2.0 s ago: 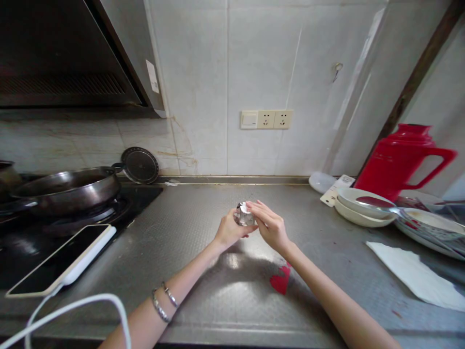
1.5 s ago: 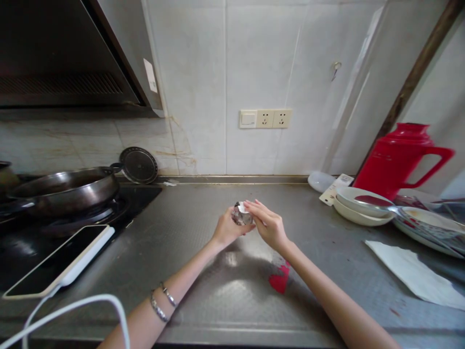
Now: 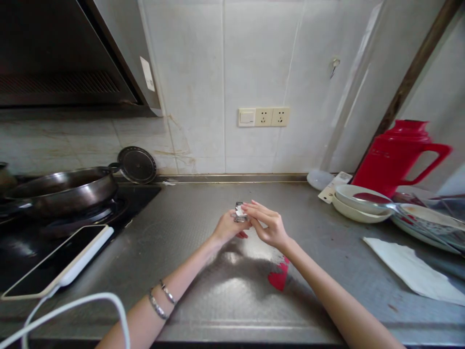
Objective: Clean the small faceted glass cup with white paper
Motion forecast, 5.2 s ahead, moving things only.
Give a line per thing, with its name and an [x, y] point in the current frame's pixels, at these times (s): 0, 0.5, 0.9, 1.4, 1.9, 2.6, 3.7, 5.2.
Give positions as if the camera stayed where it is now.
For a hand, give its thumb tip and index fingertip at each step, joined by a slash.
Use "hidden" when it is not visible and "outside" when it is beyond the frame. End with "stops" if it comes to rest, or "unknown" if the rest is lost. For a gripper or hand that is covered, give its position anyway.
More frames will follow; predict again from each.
small wad of white paper: [240, 210] [246, 201] [242, 199] [245, 199] [245, 200] [246, 202] [241, 209] [240, 206]
left hand: [256, 224]/[250, 219] [255, 221]/[249, 219] [249, 212]/[248, 220] [253, 232]/[250, 206] [254, 228]/[242, 208] [254, 226]/[242, 205] [255, 234]/[243, 212] [255, 226]/[248, 211]
right hand: [251, 219]/[241, 213] [251, 211]/[245, 200] [239, 228]/[241, 199] [242, 218]/[243, 200] [250, 204]/[245, 201] [252, 208]/[246, 206] [252, 215]/[241, 212] [251, 212]/[240, 206]

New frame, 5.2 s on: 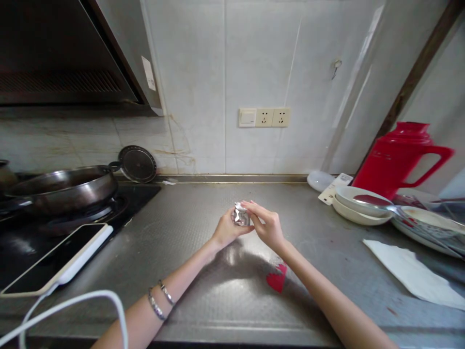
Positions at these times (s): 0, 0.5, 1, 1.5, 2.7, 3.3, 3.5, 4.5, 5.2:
small faceted glass cup: [241, 216] [243, 219] [240, 216] [235, 208] [239, 216] [240, 217] [240, 213] [241, 217] [240, 211]
small wad of white paper: [239, 207] [238, 209] [236, 212] [238, 211] [233, 217] [234, 213] [237, 213] [237, 209] [239, 201]
left hand: [254, 227]/[248, 211] [255, 231]/[249, 213] [252, 226]/[248, 215] [247, 215]/[241, 210] [251, 229]/[250, 220] [251, 228]/[251, 216] [250, 225]/[243, 211] [253, 229]/[248, 212] [252, 219]/[245, 215]
right hand: [250, 213]/[240, 206] [249, 214]/[239, 209] [249, 218]/[237, 213] [249, 218]/[240, 212] [246, 222]/[232, 220] [246, 221]/[234, 218] [248, 222]/[238, 218] [248, 216]/[239, 212] [239, 230]/[239, 202]

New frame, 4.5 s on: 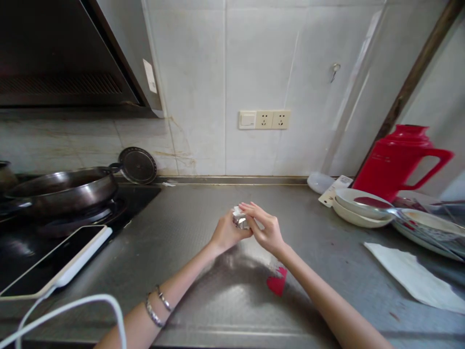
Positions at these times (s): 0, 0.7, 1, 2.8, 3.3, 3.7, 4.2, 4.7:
small wad of white paper: [237, 210] [240, 202] [243, 201] [240, 208] [238, 211] [240, 210] [244, 208] [246, 207]
left hand: [253, 231]/[248, 214] [252, 221]/[245, 217] [252, 238]/[244, 206] [256, 237]/[244, 211] [256, 237]/[249, 209] [255, 233]/[245, 212] [256, 232]/[243, 211] [253, 225]/[240, 211]
right hand: [248, 218]/[239, 214] [239, 232]/[239, 204] [238, 227]/[242, 205] [247, 214]/[239, 208] [247, 219]/[237, 213] [249, 219]/[239, 212] [252, 215]/[243, 208] [251, 213]/[244, 206]

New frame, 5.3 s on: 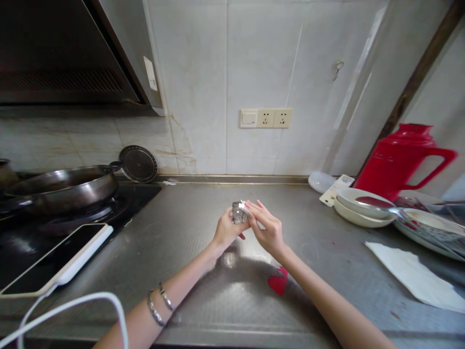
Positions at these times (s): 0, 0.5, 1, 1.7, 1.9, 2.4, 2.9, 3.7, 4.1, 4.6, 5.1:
left hand: [254, 221]/[244, 212] [256, 226]/[246, 215] [254, 230]/[246, 217] [257, 231]/[247, 216] [256, 229]/[245, 213] [256, 229]/[246, 215] [258, 223]/[250, 218] [255, 221]/[248, 216] [258, 223]/[248, 214] [257, 224]/[247, 215] [257, 229]/[249, 218]
right hand: [251, 217]/[242, 208] [252, 216]/[242, 208] [250, 220]/[239, 213] [248, 222]/[237, 216] [251, 216]/[240, 208] [250, 219]/[239, 212] [252, 220]/[242, 212] [250, 222]/[240, 216] [255, 216]/[246, 208] [253, 215]/[243, 209] [251, 215]/[242, 209]

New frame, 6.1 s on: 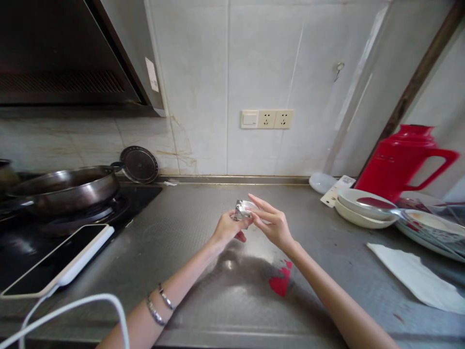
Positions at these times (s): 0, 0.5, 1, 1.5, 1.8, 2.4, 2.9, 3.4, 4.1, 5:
small wad of white paper: [246, 206] [244, 198] [244, 196] [246, 199] [245, 202] [248, 203] stops
left hand: [255, 218]/[247, 216] [256, 217]/[250, 218] [247, 213]/[254, 219] [256, 232]/[247, 209] stops
right hand: [253, 215]/[245, 210] [254, 219]/[247, 201] [244, 226]/[245, 198] [245, 217]/[245, 201] [249, 214]/[245, 202] [251, 214]/[246, 204] [255, 209]/[247, 208] [255, 209]/[247, 209] [252, 216]/[242, 209] [254, 211]/[245, 206]

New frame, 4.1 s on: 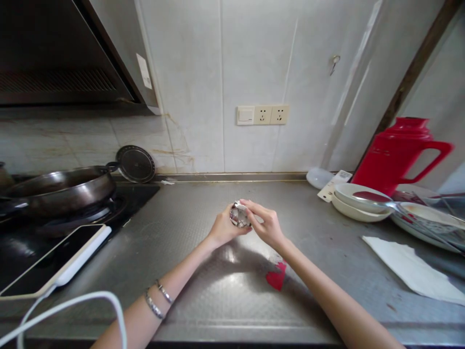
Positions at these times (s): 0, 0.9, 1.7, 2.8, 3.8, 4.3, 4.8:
left hand: [252, 229]/[243, 207] [252, 228]/[244, 213] [248, 222]/[241, 210] [248, 214]/[246, 217] [243, 208]/[242, 217] unknown
right hand: [247, 212]/[237, 206] [249, 207]/[241, 203] [245, 216]/[235, 209] [248, 211]/[239, 206] [240, 219]/[237, 200] [239, 218]/[240, 201] [245, 212]/[239, 203]

